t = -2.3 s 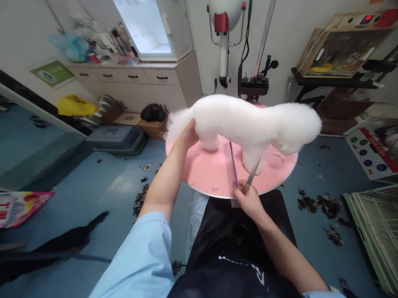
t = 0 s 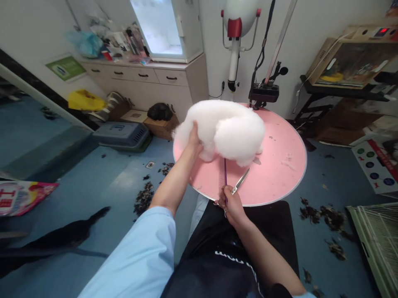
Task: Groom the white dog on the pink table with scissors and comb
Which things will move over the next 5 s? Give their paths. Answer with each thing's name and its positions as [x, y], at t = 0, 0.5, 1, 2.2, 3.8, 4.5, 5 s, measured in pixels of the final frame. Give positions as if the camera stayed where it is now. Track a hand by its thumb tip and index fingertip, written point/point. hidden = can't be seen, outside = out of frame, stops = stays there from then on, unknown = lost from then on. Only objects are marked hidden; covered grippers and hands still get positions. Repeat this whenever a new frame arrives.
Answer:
fluffy white dog: [215, 126] [212, 125] hidden [211, 129] [201, 139] [201, 144] [209, 144]
curved steel grooming scissors: [236, 186] [234, 193] [233, 191] [287, 193] [224, 221] [226, 226] [242, 226]
purple metal comb: [225, 177] [223, 172] [219, 178] [279, 177] [219, 203] [224, 206] [226, 210]
right hand: [221, 185]/[226, 194] [224, 183]/[224, 196] [220, 184]/[222, 195] [285, 204]/[284, 210] [214, 236]/[212, 228] [215, 237]/[213, 233] [227, 233]/[224, 229]

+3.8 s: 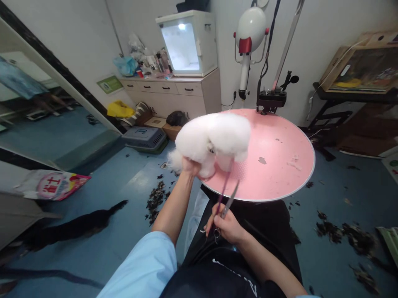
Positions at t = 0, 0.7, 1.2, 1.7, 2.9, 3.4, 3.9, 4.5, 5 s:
fluffy white dog: [210, 137] [210, 141] [217, 141] hidden [221, 143] [218, 145] [216, 143] [213, 142] [213, 140]
curved steel grooming scissors: [226, 209] [229, 216] [245, 219] [252, 218] [255, 220] [257, 223] [251, 214] [240, 208] [247, 208]
purple metal comb: [223, 192] [227, 198] [225, 206] [235, 201] [239, 200] [241, 201] [238, 194] [226, 187] [236, 187]
right hand: [216, 217]/[215, 216] [216, 222]/[216, 222] [229, 223]/[227, 222] [239, 214]/[228, 215] [241, 217]/[231, 220] [244, 217]/[234, 219] [239, 205]/[231, 209] [230, 202]/[222, 208] [233, 203]/[227, 209]

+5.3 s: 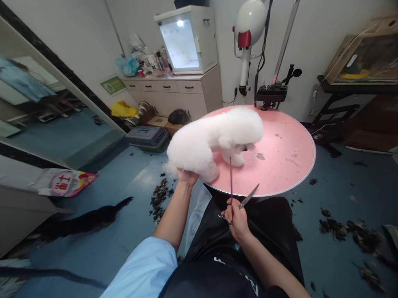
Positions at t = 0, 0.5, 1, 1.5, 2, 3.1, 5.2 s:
curved steel grooming scissors: [244, 202] [243, 204] [249, 189] [225, 166] [226, 155] [241, 189] [201, 192]
purple metal comb: [231, 182] [225, 188] [248, 177] [248, 171] stops
left hand: [178, 156]/[189, 151] [180, 155]/[189, 149] [175, 151]/[183, 143] [178, 152]/[187, 145] [178, 155]/[185, 147] [174, 152]/[185, 145] [168, 151]/[178, 144]
right hand: [228, 198]/[224, 206] [231, 203]/[229, 205] [236, 199]/[238, 196] [208, 169]/[209, 166] [212, 159]/[211, 162] [222, 194]/[225, 203] [195, 212]/[195, 200]

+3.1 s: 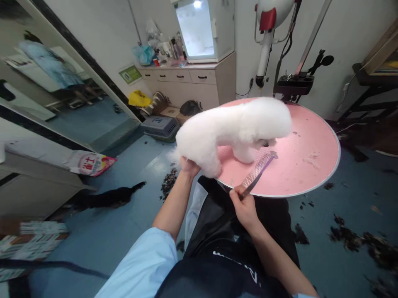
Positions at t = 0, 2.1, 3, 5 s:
curved steel grooming scissors: [250, 187] [209, 185] [205, 186] [210, 180]
right hand: [230, 190]/[232, 199] [202, 204]/[202, 192] [197, 195]/[200, 187] [203, 199]/[204, 188]

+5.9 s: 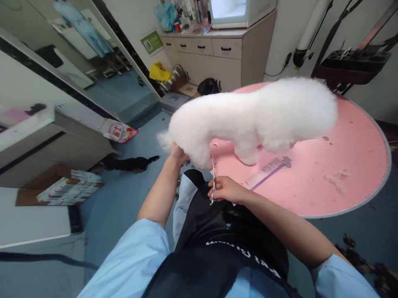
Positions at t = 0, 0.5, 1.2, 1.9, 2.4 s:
curved steel grooming scissors: [214, 178] [213, 183] [207, 184] [216, 181] [215, 180]
right hand: [209, 198]/[209, 189] [199, 205]/[204, 194] [193, 200]/[200, 190] [207, 200]/[209, 190] [208, 199]/[209, 188]

